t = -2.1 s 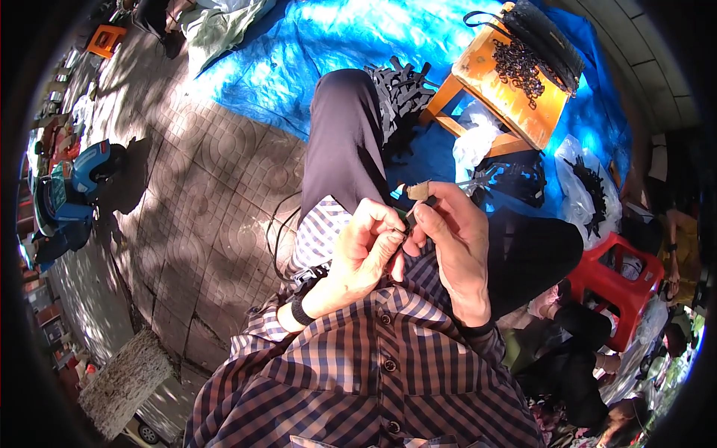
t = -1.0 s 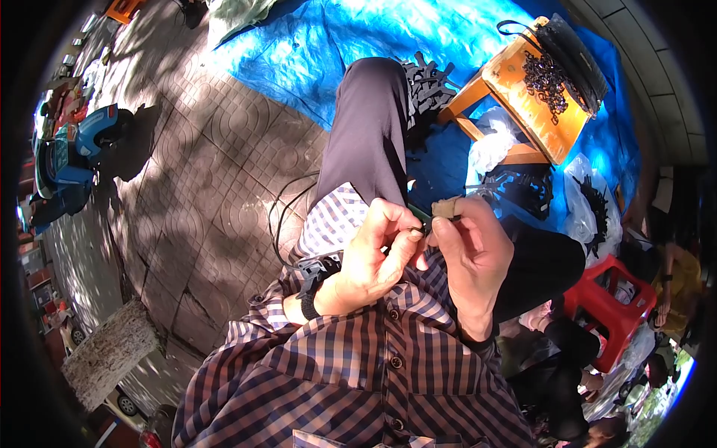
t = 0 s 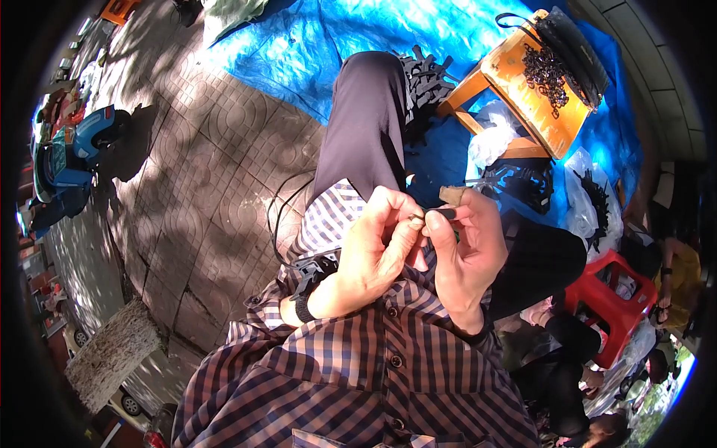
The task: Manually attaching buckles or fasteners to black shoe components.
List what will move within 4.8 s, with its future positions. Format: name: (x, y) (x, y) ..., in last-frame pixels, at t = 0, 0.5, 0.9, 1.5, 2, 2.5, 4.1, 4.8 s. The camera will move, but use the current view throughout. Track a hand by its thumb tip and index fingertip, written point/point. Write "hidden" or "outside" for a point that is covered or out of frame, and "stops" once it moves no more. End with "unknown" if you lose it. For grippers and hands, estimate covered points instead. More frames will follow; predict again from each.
black shoe strap: (437, 215) (439, 227) (450, 211) (444, 220) (443, 212) (443, 211) (455, 191) (445, 196)
small metal buckle: hidden (455, 212) (454, 212) (434, 229) (437, 218) (437, 223) (443, 195) (444, 197)
left hand: (417, 224)/(412, 212) (421, 215)/(431, 221) (436, 227)/(442, 217) (425, 238)/(435, 235) (431, 229)/(435, 235) (433, 231)/(433, 219) (435, 199)/(439, 209) (437, 193)/(424, 209)
right hand: (432, 218)/(449, 199) (470, 209)/(488, 189) (490, 196)/(487, 172) (474, 195)/(468, 165) (473, 213)/(482, 186) (443, 223)/(454, 200) (504, 187)/(479, 181) (461, 185)/(464, 174)

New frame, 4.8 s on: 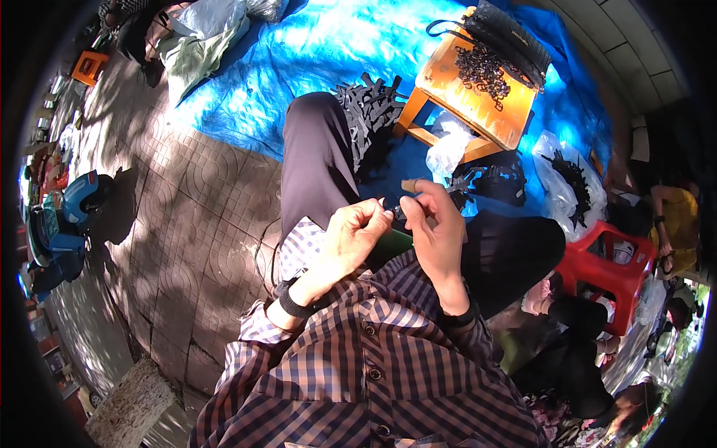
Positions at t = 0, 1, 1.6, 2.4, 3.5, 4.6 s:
bundle of black straps: (502, 183) (502, 183) (502, 183) (502, 183) (490, 171) (488, 176)
left hand: (388, 212)/(380, 228) (412, 211)/(417, 205) (401, 205)/(398, 203) (417, 196)/(413, 194) (377, 211)/(372, 210) (361, 218)/(356, 218)
right hand: (408, 200)/(411, 189) (495, 209)/(492, 211) (478, 182)/(479, 186) (472, 197)/(473, 193) (470, 162)/(501, 162) (473, 177)/(502, 176)

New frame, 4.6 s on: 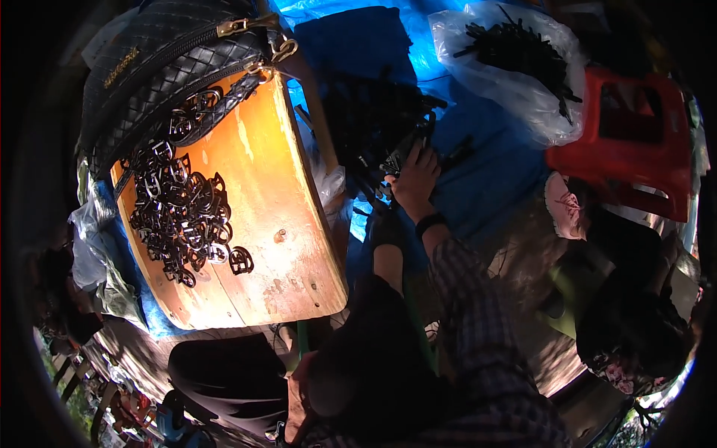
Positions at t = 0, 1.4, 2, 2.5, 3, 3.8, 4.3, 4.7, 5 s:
bundle of black straps: (408, 148) (475, 221) outside outside outside (340, 447) (401, 401) (389, 400) (395, 421)
black shoe strap: hidden hidden hidden hidden hidden (313, 447) (217, 264) (248, 212) (250, 226)
left hand: (306, 379)/(306, 370) (262, 418)/(248, 395) outside outside outside outside/(300, 443) (236, 291)/(207, 277) (253, 244)/(231, 230) (247, 251)/(232, 236)
right hand: (392, 167)/(423, 137) (459, 246)/(453, 243) outside/(414, 438) outside outside outside/(305, 444) (372, 421)/(366, 396) (356, 432)/(354, 414) outside/(358, 438)

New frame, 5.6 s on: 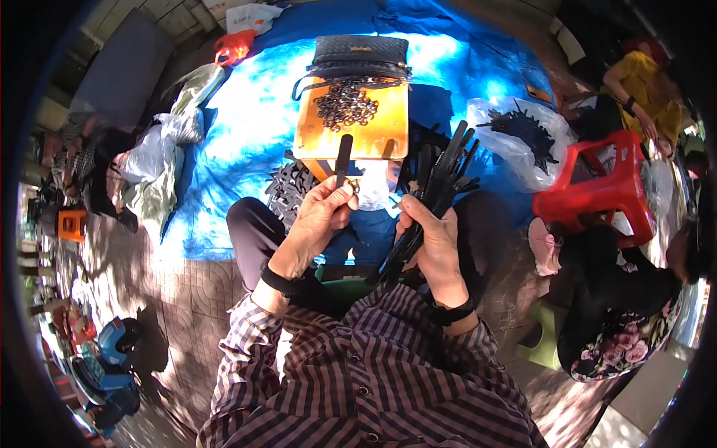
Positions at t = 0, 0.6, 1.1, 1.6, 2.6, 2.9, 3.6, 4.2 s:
bundle of black straps: (431, 202) (347, 232) (337, 239) (344, 236) (340, 251) (354, 241) (350, 247) (347, 247)
black shoe strap: (343, 166) (324, 251) (303, 257) (299, 251) (330, 286) (323, 276) (321, 290) (317, 293)
small metal buckle: (353, 187) hidden hidden (320, 261) (328, 287) (316, 281) (310, 302) (308, 307)
left hand: (348, 185)/(348, 189) (311, 265)/(307, 257) (313, 269)/(313, 268) (292, 260)/(313, 267) (319, 288)/(322, 274) (316, 287)/(320, 272) (326, 296)/(318, 288) (326, 298)/(316, 289)
right hand: (407, 203)/(405, 196) (326, 250)/(330, 244) (324, 268)/(330, 248) (324, 255)/(332, 244) (330, 280)/(332, 263) (334, 260)/(338, 252) (332, 271)/(334, 261) (328, 269)/(331, 264)

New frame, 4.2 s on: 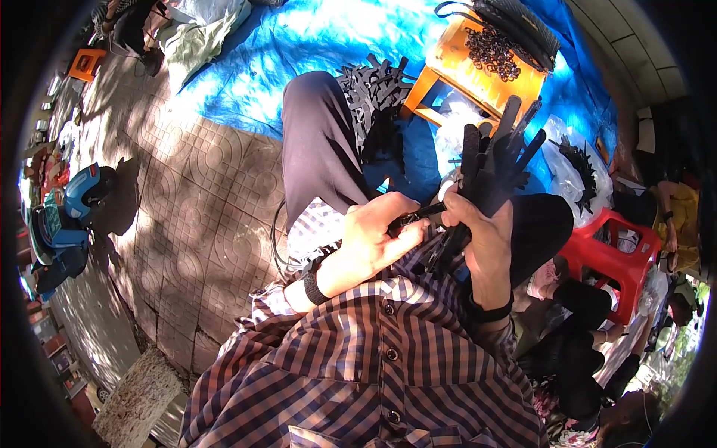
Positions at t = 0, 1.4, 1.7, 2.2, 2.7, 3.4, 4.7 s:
bundle of black straps: (486, 185) (473, 187) (473, 186) (458, 181) (453, 177) (436, 169) (443, 179)
black shoe strap: (419, 214) (413, 209) (411, 210) (414, 215) (403, 224) (385, 216) (390, 195)
small metal buckle: (398, 224) (400, 220) (401, 214) (405, 212) (411, 209) (391, 201) hidden
left hand: (427, 224)/(414, 209) (427, 220)/(412, 202) (421, 218)/(410, 204) (402, 202)/(414, 210) (404, 211)/(401, 203) (377, 202)/(383, 200) (388, 197)/(383, 190)
right hand: (451, 195)/(455, 191) (439, 194)/(443, 187) (439, 191)/(442, 189) (426, 201)/(430, 184) (416, 191)/(425, 183) (406, 181)/(407, 182) (404, 193)/(415, 187)

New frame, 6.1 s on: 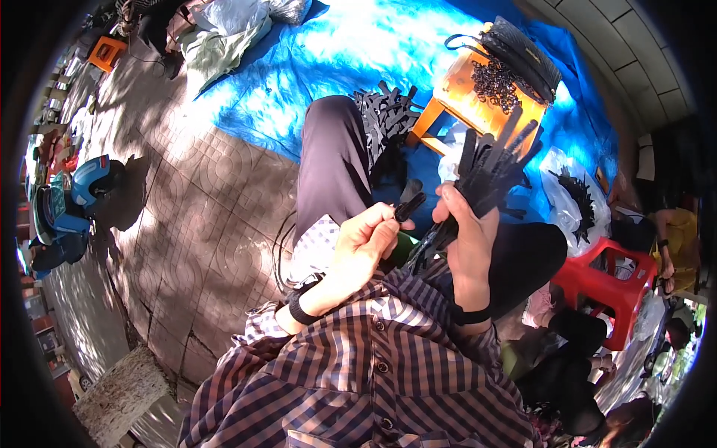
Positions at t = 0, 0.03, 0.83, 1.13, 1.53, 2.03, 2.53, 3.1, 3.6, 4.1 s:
bundle of black straps: (476, 193) (480, 192) (457, 202) (454, 200) (457, 202) (476, 198) (463, 193) (479, 187) (519, 111) (507, 138)
black shoe strap: (410, 204) (410, 202) (412, 216) (408, 224) (409, 227) (415, 201) hidden hidden hidden hidden
black shoe strap: hidden hidden hidden hidden hidden hidden hidden (406, 113) (404, 157) (402, 156)
left hand: (398, 223)/(412, 233) (398, 222)/(411, 230) (407, 229)/(404, 221) (413, 239)/(404, 226) (409, 235)/(398, 235) (402, 208)/(409, 206) (420, 157)/(428, 137) (374, 134)/(381, 126) (395, 183)/(405, 177) (404, 182)/(409, 173)
right hand: (448, 188)/(448, 186) (447, 193)/(448, 190) (416, 222)/(428, 213) (415, 222)/(426, 214) (419, 218)/(427, 210) (451, 193)/(456, 186) (437, 199)/(440, 188) (462, 199)/(461, 191) (505, 111)/(521, 108) (488, 139)/(490, 135)

